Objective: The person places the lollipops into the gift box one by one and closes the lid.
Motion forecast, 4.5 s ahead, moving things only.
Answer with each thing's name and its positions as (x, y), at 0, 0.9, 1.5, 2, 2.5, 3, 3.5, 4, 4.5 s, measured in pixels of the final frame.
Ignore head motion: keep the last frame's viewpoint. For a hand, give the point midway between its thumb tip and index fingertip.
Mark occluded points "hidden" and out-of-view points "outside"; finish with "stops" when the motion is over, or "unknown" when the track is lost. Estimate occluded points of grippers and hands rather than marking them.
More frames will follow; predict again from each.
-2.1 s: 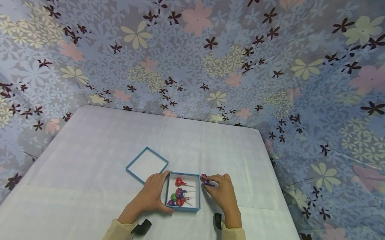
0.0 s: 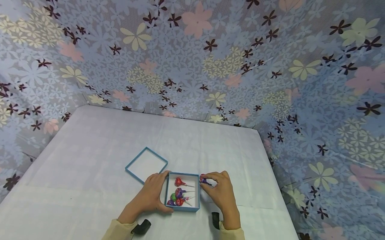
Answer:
purple lollipop: (203, 180) (197, 180) (189, 183) (185, 186) (183, 186) stops
right hand: (206, 179) (199, 180) (192, 183) (188, 186) stops

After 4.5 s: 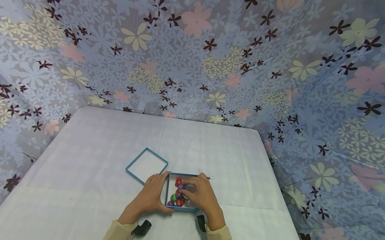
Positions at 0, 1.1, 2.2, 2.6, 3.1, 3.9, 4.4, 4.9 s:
purple lollipop: (182, 187) (182, 186) (184, 186) (189, 184) stops
right hand: (185, 186) (185, 185) (186, 183) (189, 181) (198, 177) (208, 175) stops

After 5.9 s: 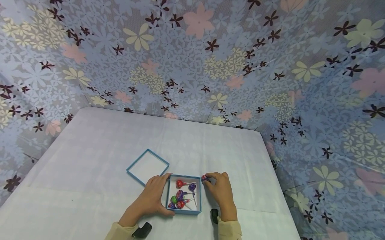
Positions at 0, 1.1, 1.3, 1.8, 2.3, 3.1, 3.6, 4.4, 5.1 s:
purple and red lollipop: (205, 178) (205, 178) (206, 177) (208, 176) (206, 175) (200, 175) (195, 177) (189, 182) (187, 183)
right hand: (209, 177) (210, 178) (211, 177) (212, 175) (211, 175) (205, 175) (199, 177) (195, 182) (193, 183)

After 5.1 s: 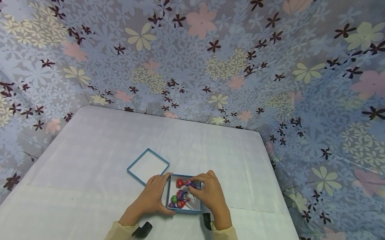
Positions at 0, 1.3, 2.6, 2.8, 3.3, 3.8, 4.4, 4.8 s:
left hand: (178, 191) (178, 191) (179, 190) (172, 184) (146, 166) stops
right hand: (194, 183) (187, 184) (186, 182) (188, 178) (191, 165) (165, 164) (161, 177) (161, 174)

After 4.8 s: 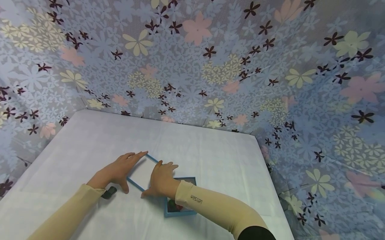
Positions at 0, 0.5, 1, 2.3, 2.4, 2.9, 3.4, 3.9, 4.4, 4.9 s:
blue gift box lid: (144, 173) (144, 173) (147, 173) (177, 181) (177, 184) (180, 180) (183, 192) stops
left hand: (143, 172) (144, 170) (144, 166) (167, 175) (167, 176) (169, 179) (174, 192) stops
right hand: (157, 178) (158, 175) (163, 169) (198, 181) (197, 180) (205, 178) (200, 191) stops

